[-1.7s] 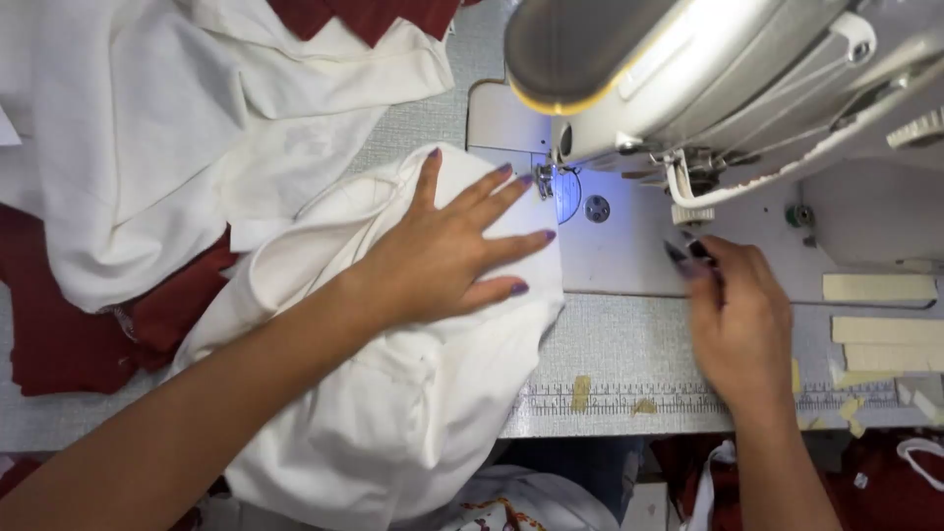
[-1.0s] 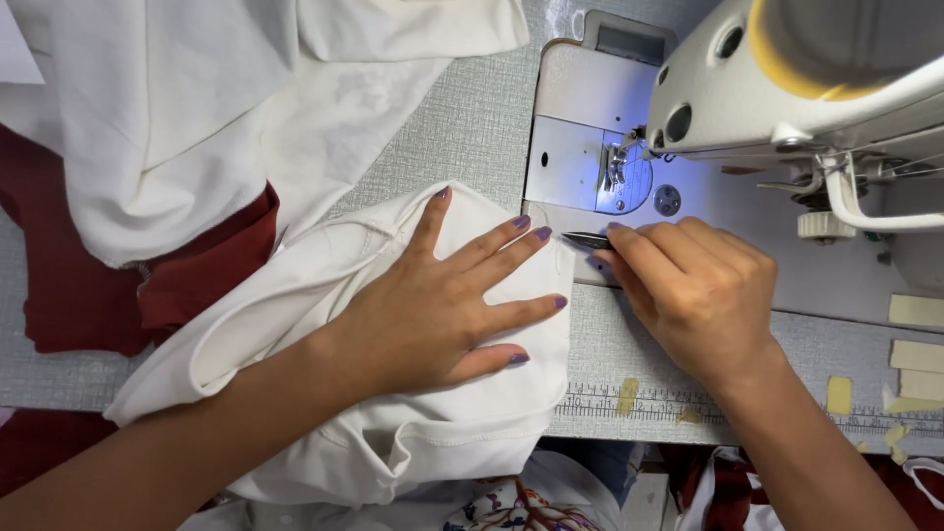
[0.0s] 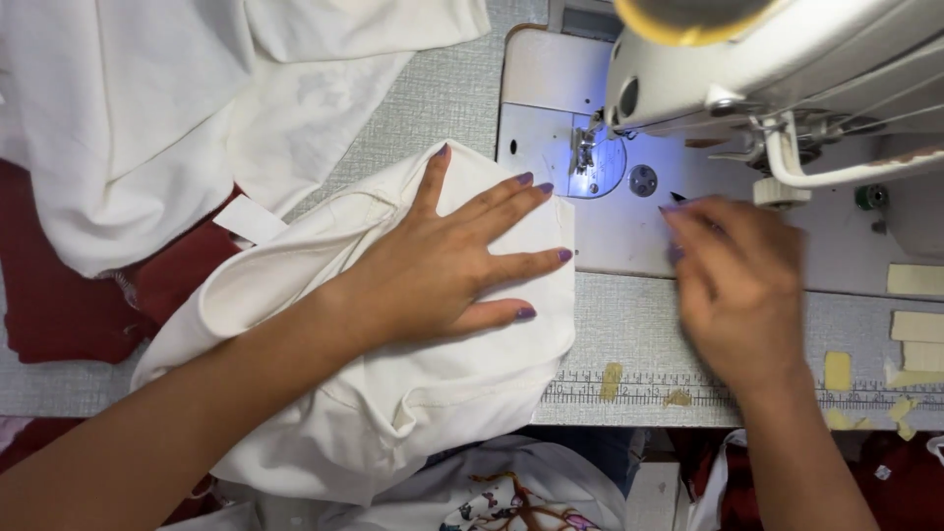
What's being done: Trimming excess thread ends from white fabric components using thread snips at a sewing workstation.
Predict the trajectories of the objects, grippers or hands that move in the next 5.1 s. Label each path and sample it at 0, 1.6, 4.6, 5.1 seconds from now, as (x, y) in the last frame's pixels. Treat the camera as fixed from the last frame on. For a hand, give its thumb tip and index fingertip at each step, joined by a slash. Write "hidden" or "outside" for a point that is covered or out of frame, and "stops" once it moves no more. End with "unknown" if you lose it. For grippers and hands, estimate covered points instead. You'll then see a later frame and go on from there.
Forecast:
white garment with hemmed edge: (383, 347) (437, 304) (422, 297) (423, 292)
purple thread snips: (705, 229) (742, 249) stops
left hand: (536, 317)/(572, 259) (557, 263)/(596, 220) (555, 247)/(591, 200) (587, 183)/(555, 159)
right hand: (696, 253)/(673, 217) (649, 262)/(596, 205) unknown

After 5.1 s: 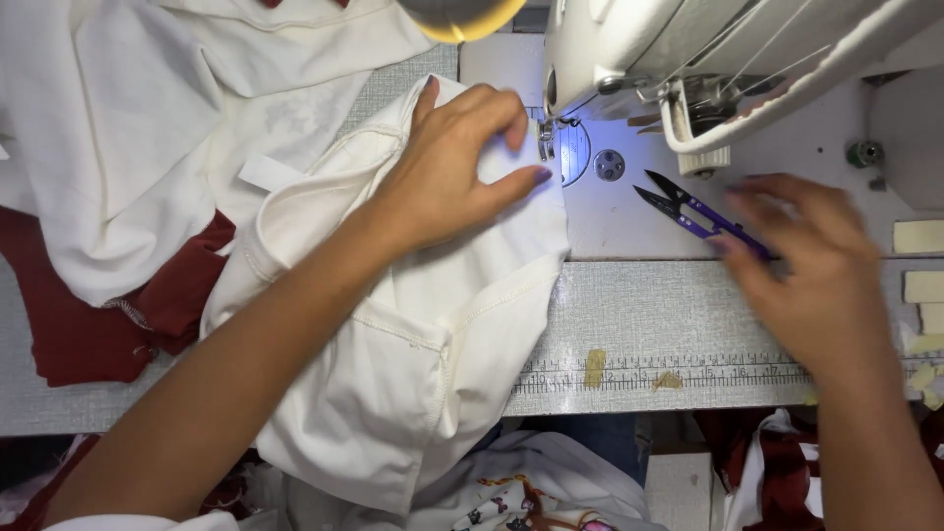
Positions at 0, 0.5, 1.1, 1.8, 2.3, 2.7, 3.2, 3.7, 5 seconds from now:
white garment with hemmed edge: (395, 295) (310, 347) (304, 364) (296, 366) (343, 378) (335, 380) (337, 390) stops
purple thread snips: (705, 217) (622, 229) (505, 265) (518, 250) (583, 247) (537, 269) (491, 238) (484, 234) (563, 261)
left hand: (544, 173)/(509, 153) (488, 307)/(449, 203) (486, 319)/(431, 219) (484, 315)/(422, 230) (473, 301)/(426, 296) (451, 239)/(453, 238) (453, 210)/(454, 219) (452, 201)/(451, 212) (468, 278)/(442, 272)
right hand: (720, 240)/(729, 194) (616, 243)/(614, 188) (504, 271)/(521, 240) (515, 250)/(532, 224) (593, 242)/(572, 240) (541, 271)/(527, 270) (492, 232)/(500, 248) (486, 236)/(494, 245) (564, 254)/(553, 270)

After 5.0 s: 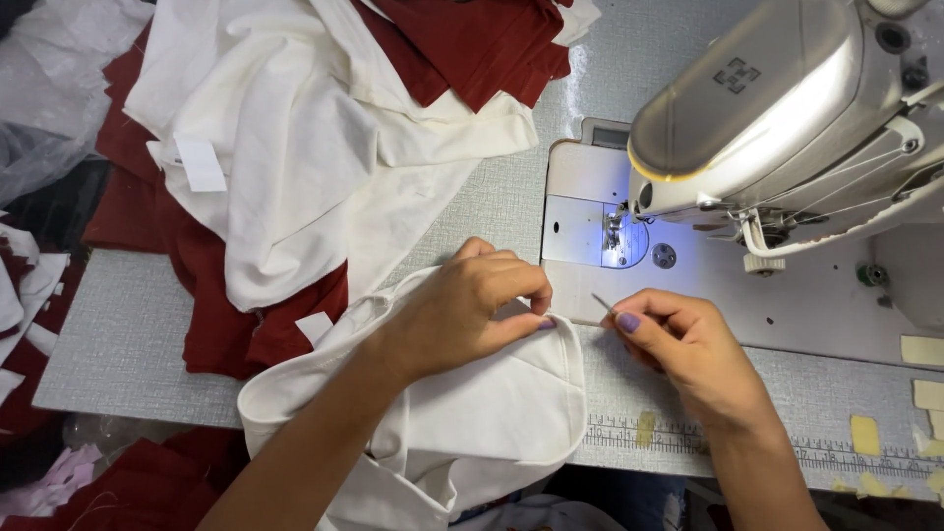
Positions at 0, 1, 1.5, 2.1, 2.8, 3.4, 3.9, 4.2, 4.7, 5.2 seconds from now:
white garment with hemmed edge: (428, 401) (622, 437) (686, 446) (585, 467) (569, 455) (560, 448) (545, 441) (553, 428) (559, 430) (563, 428)
purple thread snips: (627, 320) (917, 374) (855, 413) (770, 466) (687, 415) (685, 468) (654, 451) (641, 461) (637, 449) (645, 453)
left hand: (549, 323)/(530, 315) (480, 340)/(481, 338) (609, 373)/(622, 342) (581, 348)/(589, 351) (558, 380)/(550, 372) (569, 386)/(552, 372) (559, 388)/(563, 361) (567, 379)/(538, 382) (567, 371)/(565, 364) (568, 360)/(578, 347)
right hand: (621, 316)/(608, 329) (866, 348)/(864, 341) outside/(914, 342) (688, 502)/(682, 422) (626, 395)/(623, 388) (598, 429)/(644, 417) (599, 390)/(613, 391) (602, 394)/(615, 378) (595, 420)/(610, 382) (656, 419)/(588, 403)

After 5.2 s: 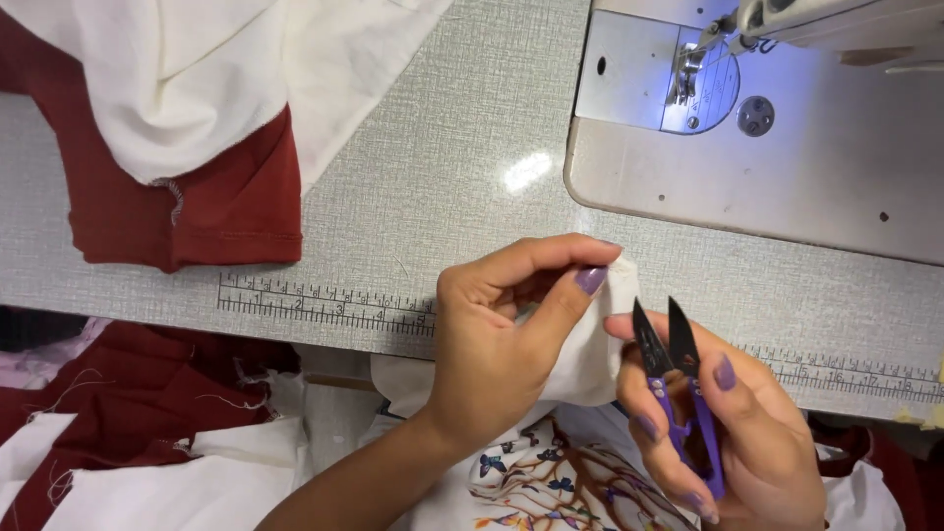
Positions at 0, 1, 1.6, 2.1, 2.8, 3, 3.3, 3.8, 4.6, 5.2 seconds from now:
purple thread snips: (683, 395) (685, 392) (681, 392) (683, 389) (674, 389) (672, 386) (674, 390) (679, 397) (680, 399) (749, 382)
left hand: (594, 269)/(612, 252) (626, 301)/(636, 272) (625, 308)/(633, 277) (622, 306)/(634, 279) (628, 320)/(644, 297) (624, 319)/(639, 297) (617, 317)/(634, 291) (632, 328)/(649, 306) (613, 324)/(630, 299) (626, 325)/(630, 292)
right hand: (709, 356)/(612, 322) (710, 338)/(622, 341) (712, 346)/(642, 353) (715, 343)/(644, 347) (691, 354)/(643, 361) (681, 355)/(649, 371) (707, 354)/(629, 362) (716, 355)/(638, 390) (716, 350)/(625, 381) (784, 412)/(690, 337)

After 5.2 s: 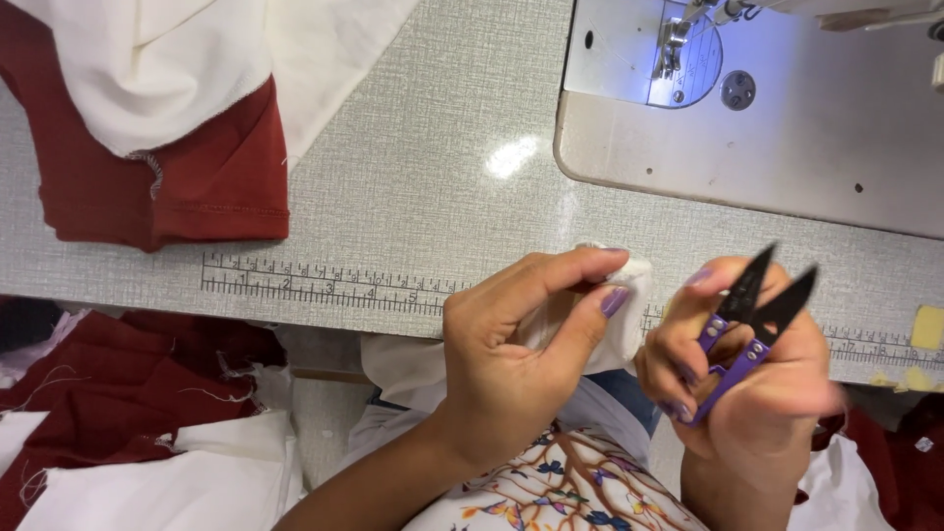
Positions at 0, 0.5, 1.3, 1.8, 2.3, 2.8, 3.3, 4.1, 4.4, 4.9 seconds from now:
white garment with hemmed edge: (575, 336) (595, 342) (603, 341) (604, 345) (602, 346) (596, 348) (603, 351) (589, 340) (574, 352) (609, 378)
purple thread snips: (737, 339) (710, 307) (782, 318) (760, 293) (797, 288) (749, 308) (745, 288) (736, 384) (688, 364) (775, 322)
left hand: (616, 293)/(620, 259) (627, 290)/(643, 264) (610, 283)/(630, 259) (610, 291)/(636, 272) (613, 284)/(624, 260) (612, 284)/(623, 261) (613, 286)/(637, 273) (590, 285)/(617, 253) (612, 302)/(624, 280) (626, 306)/(636, 326)
right hand: (773, 362)/(678, 303) (701, 265)/(697, 264) (712, 254)/(702, 265) (676, 271)/(669, 274) (742, 258)/(724, 249) (674, 270)/(673, 265) (680, 262)/(669, 276) (646, 334)/(666, 330) (593, 329)/(628, 309) (717, 330)/(708, 290)

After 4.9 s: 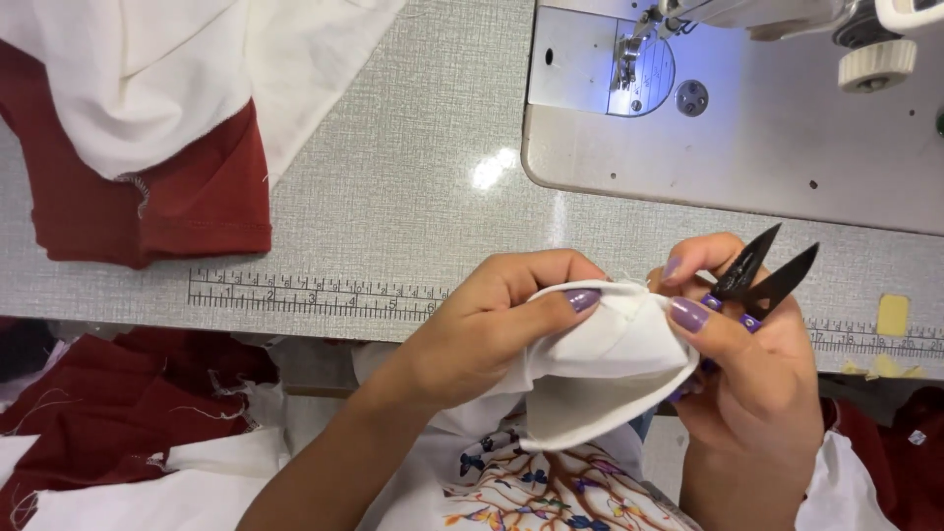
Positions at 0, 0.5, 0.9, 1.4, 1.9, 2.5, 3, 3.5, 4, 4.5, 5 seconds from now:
white garment with hemmed edge: (583, 369) (577, 363) (572, 309) (584, 294) (589, 292) (589, 305) (591, 300) (593, 311) (592, 309) (593, 308) (605, 310)
purple thread snips: (733, 307) (718, 318) (731, 250) (720, 251) (717, 259) (660, 267) (724, 269) (707, 274) (681, 274) (731, 307) (763, 276)
left hand: (593, 298)/(606, 318) (611, 319)/(613, 326) (616, 236)/(616, 236) (618, 216)/(624, 218) (621, 220)/(627, 232) (624, 218)/(630, 230) (630, 226)/(629, 239) (639, 248)/(639, 261) (635, 244)/(635, 256) (630, 243)/(620, 261) (623, 246)/(624, 258)
right hand: (681, 317)/(672, 281) (660, 322)/(666, 290) (669, 251)/(695, 197) (672, 248)/(682, 201) (672, 246)/(696, 201) (664, 277)/(661, 223) (666, 265)/(706, 212) (683, 292)/(699, 233) (674, 263)/(690, 252) (661, 270)/(675, 257) (729, 223)/(696, 241)

